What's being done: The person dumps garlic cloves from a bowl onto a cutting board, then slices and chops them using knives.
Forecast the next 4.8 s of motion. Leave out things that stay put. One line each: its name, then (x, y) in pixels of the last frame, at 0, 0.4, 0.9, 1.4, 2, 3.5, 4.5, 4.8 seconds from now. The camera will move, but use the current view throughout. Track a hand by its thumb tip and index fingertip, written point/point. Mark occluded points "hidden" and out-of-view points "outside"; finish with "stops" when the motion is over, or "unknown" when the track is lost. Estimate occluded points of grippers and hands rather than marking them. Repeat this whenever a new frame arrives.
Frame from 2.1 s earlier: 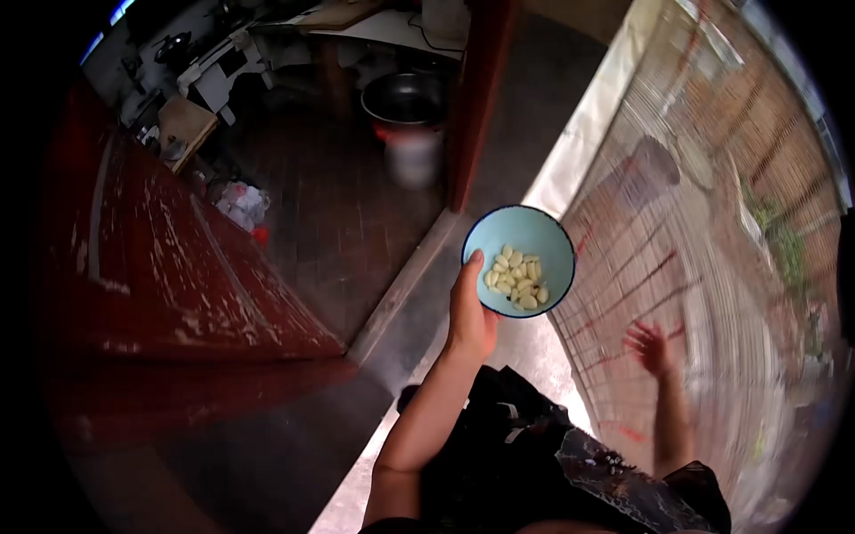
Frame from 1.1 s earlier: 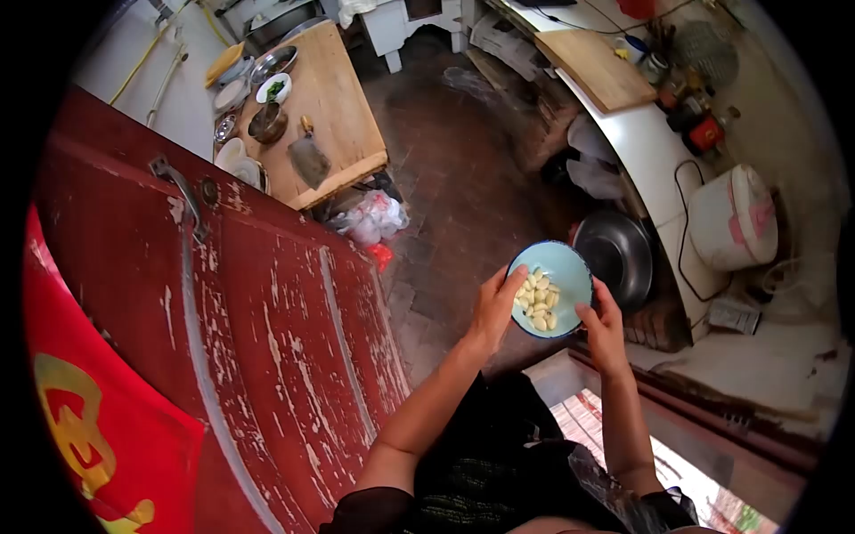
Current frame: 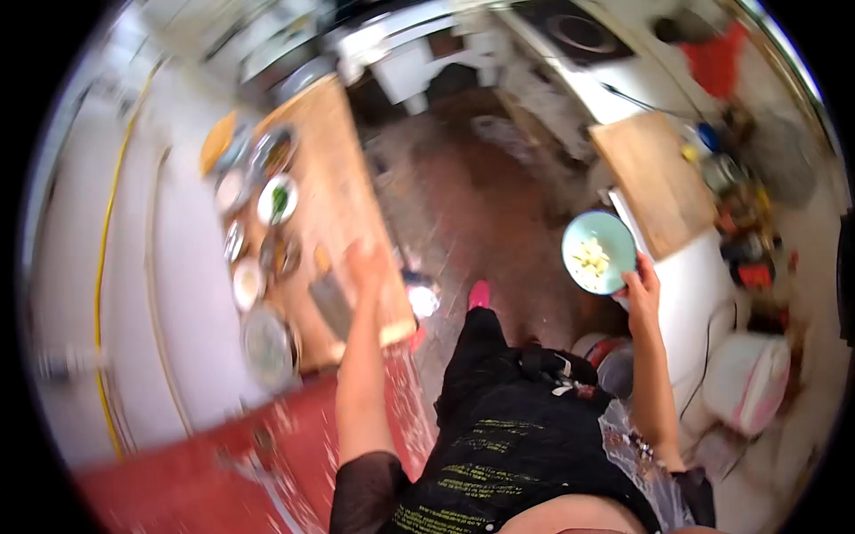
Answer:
light blue enamel bowl: (598, 252) (637, 206) (687, 210) (698, 194) stops
cleaver with wooden handle: (330, 299) (337, 309) (376, 254) (686, 109) (701, 233) (672, 218) (649, 209) (646, 206)
pile of peeled garlic cloves: (592, 259) (624, 212) (679, 212) (694, 196) stops
left hand: (374, 246)/(355, 239) (332, 249)/(319, 256) (384, 200)/(371, 196) (676, 122)/(689, 105) (723, 202)/(739, 206) (660, 181)/(661, 182) (654, 180)/(662, 180) (652, 179)/(661, 180)
right hand: (625, 273)/(627, 249) (649, 235)/(656, 225) (689, 231)/(694, 232) (703, 217)/(700, 230) (719, 227)/(714, 214) (691, 220)/(693, 226) (665, 214)/(668, 218) (667, 216)/(670, 216)

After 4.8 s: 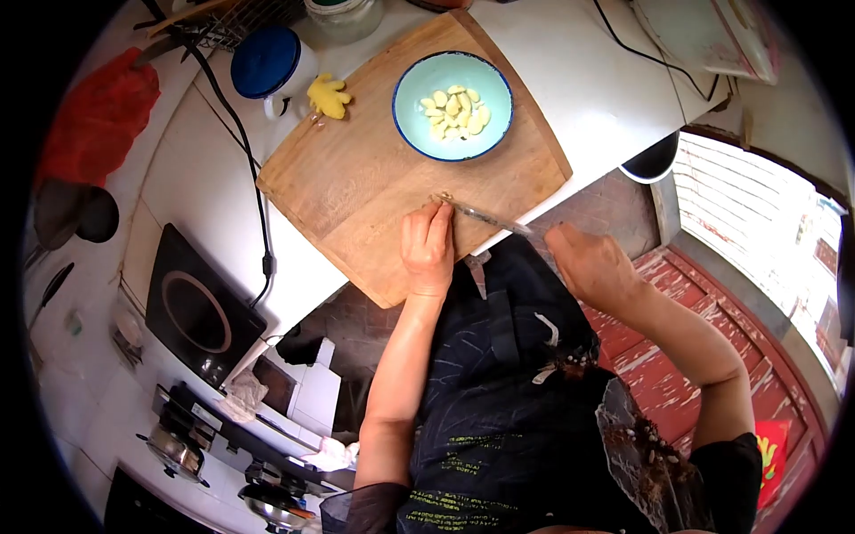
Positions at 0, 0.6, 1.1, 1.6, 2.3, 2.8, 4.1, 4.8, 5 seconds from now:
light blue enamel bowl: (452, 105) (452, 105) (452, 105) (452, 105) (452, 105) (452, 105) (452, 105) (454, 105) (440, 84)
cleaver with wooden handle: (496, 220) (497, 219) (500, 216) (504, 218) (498, 222) (490, 222) (500, 214) (562, 196) (559, 195)
pile of peeled garlic cloves: (456, 112) (456, 112) (456, 112) (456, 112) (456, 112) (456, 112) (456, 112) (459, 113) (444, 93)
left hand: (445, 216)/(447, 206) (444, 221)/(445, 207) (447, 210)/(451, 199) (449, 212)/(451, 200) (445, 219)/(448, 207) (447, 223)/(448, 212) (426, 203)/(417, 201) (408, 128)/(393, 127) (403, 111)/(389, 103)
right hand: (559, 254)/(559, 247) (567, 252)/(560, 239) (572, 250)/(567, 239) (559, 255)/(565, 252) (567, 257)/(561, 247) (555, 260)/(547, 247) (548, 256)/(553, 250) (592, 245)/(602, 244) (590, 245)/(600, 244)

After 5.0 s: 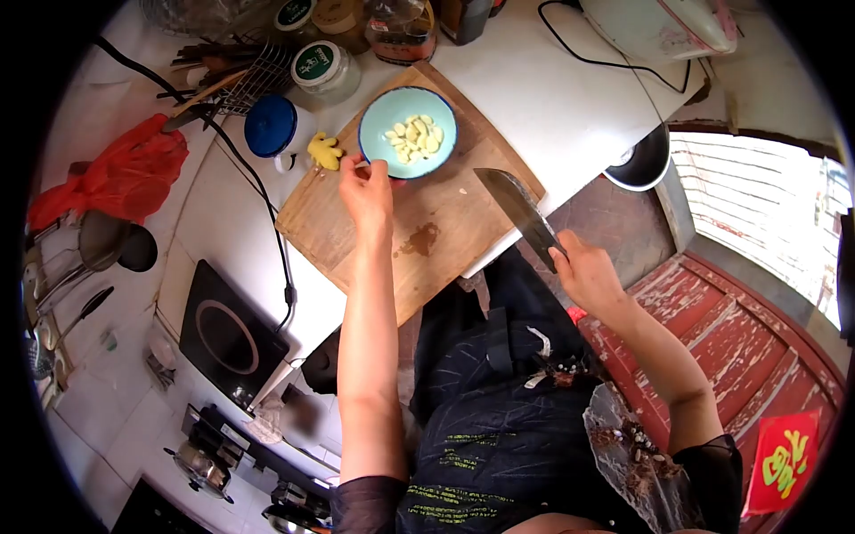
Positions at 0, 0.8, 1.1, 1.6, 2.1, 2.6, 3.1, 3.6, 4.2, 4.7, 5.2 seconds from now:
light blue enamel bowl: (407, 132) (429, 161) (411, 164) (367, 142) (370, 126) (362, 128) stops
cleaver with wooden handle: (521, 212) (528, 200) (522, 199) (526, 191) (524, 193) (524, 192) (520, 188) stops
pile of peeled garlic cloves: (414, 139) hidden hidden (424, 171) stops
left hand: (380, 159)/(370, 153) (387, 191)/(394, 152) (372, 189)/(376, 156) (361, 178)/(346, 153) (350, 156)/(339, 144) (417, 144)/(396, 123) (414, 152)/(403, 146) (384, 177)/(387, 148) (388, 169)/(395, 155) (403, 188)/(415, 174) (368, 173)/(365, 189)
right hand: (556, 253)/(566, 251) (561, 241)/(571, 238) (554, 239)/(561, 236) (556, 233)/(563, 228) (555, 233)/(563, 229) (555, 234)/(563, 229) (553, 228)/(560, 224) (551, 226)/(558, 219) (547, 227)/(555, 222) (548, 228)/(550, 212) (550, 226)/(556, 219)

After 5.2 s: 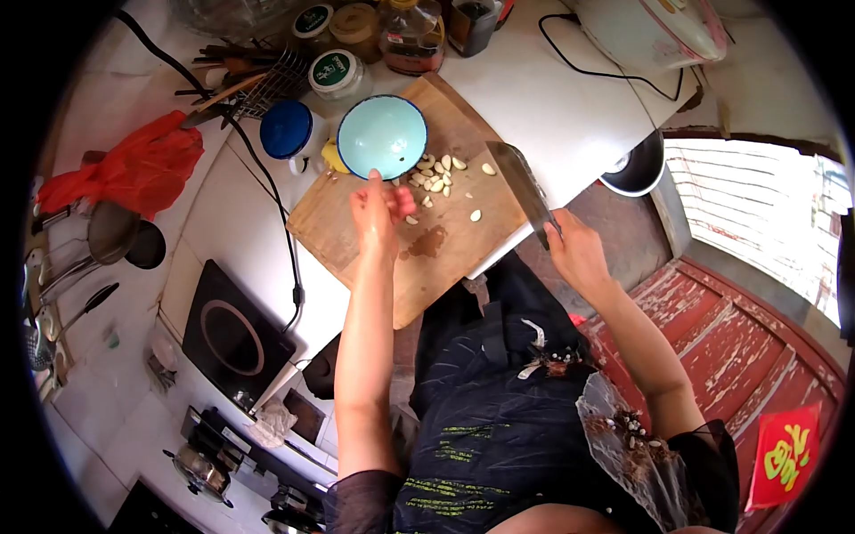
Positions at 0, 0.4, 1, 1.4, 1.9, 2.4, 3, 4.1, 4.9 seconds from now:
cleaver with wooden handle: (522, 187) (518, 187) (526, 203) (518, 197) (516, 220) (515, 227) (501, 221) (526, 220) (510, 227)
peeled garlic clove: (476, 215) (476, 215) (473, 216) (472, 216) (470, 217) (476, 219) hidden (390, 116) (390, 116)
left hand: (381, 176)/(377, 191) (373, 159)/(369, 167) (478, 220)/(473, 213) (469, 219)/(466, 215) (469, 226)/(467, 221) (478, 231)/(475, 219) (434, 217)/(430, 214) (468, 212)/(465, 209) (468, 228)/(470, 217)
right hand: (551, 226)/(557, 220) (545, 233)/(552, 224) (558, 248)/(565, 245) (562, 232)/(564, 222) (569, 244)/(573, 238) (569, 252)/(570, 247) (556, 253)/(552, 243) (577, 258)/(577, 252) (566, 261)/(563, 254)

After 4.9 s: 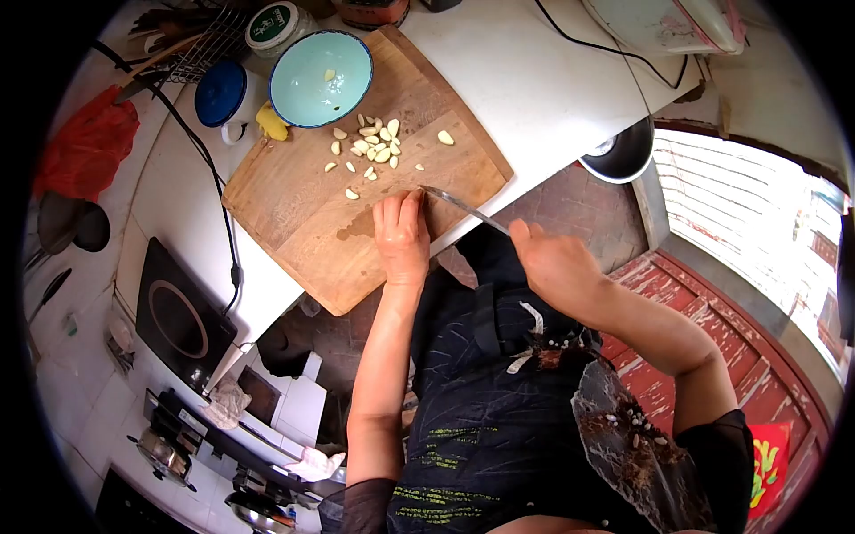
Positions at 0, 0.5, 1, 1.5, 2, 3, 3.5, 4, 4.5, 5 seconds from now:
cleaver with wooden handle: (466, 208) (456, 205) (458, 206) (460, 210) (464, 207) (459, 204) (448, 199) (449, 199) (450, 198) (469, 193)
peeled garlic clove: (445, 138) (445, 138) (445, 138) (448, 139) (411, 163) (416, 190) (342, 133) (344, 103) (346, 76) (346, 76)
peeled garlic clove: (422, 192) (359, 148) (328, 75) stops
left hand: (417, 206)/(419, 193) (357, 159)/(348, 152) (323, 127)/(322, 112) (440, 151)/(450, 131) (413, 172)/(409, 165) (415, 203)/(413, 191) (342, 144)/(334, 139) (309, 120)/(308, 116) (373, 157)/(369, 152) (411, 193)/(411, 186)
right hand: (533, 254)/(530, 246) (523, 247)/(520, 235) (524, 248)/(522, 237) (529, 247)/(525, 236) (530, 246)/(527, 233) (526, 246)/(524, 239) (516, 241)/(513, 230) (517, 241)/(513, 228) (516, 238)/(512, 226) (533, 243)/(529, 229)

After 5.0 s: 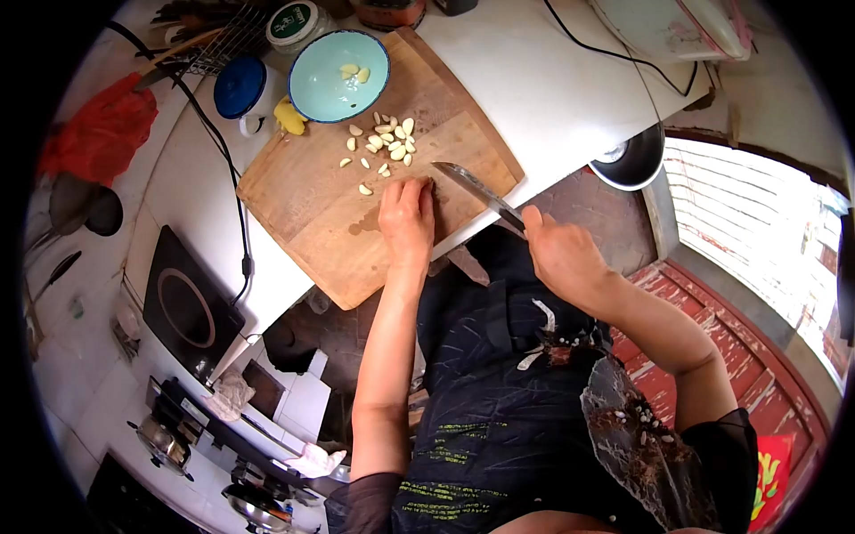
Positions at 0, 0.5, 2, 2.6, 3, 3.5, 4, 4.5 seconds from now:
cleaver with wooden handle: (480, 192) (473, 201) (476, 196) (472, 203) (470, 208) (457, 203) stops
peeled garlic clove: (432, 183) (429, 185) (349, 80) stops
peeled garlic clove: hidden hidden (412, 169) (424, 188) (422, 187) (373, 161) (351, 93) (351, 93)
left hand: (424, 190)/(424, 184) (426, 192)/(425, 183) (416, 180)/(407, 166) (425, 198)/(424, 193) (425, 199)/(423, 193) (376, 171)/(367, 168) (374, 186)/(374, 174) (392, 195)/(394, 183)
right hand: (542, 242)/(538, 229) (535, 246)/(531, 235) (536, 247)/(534, 233) (536, 248)/(535, 242) (535, 252)/(532, 246) (519, 249)/(517, 238) stops

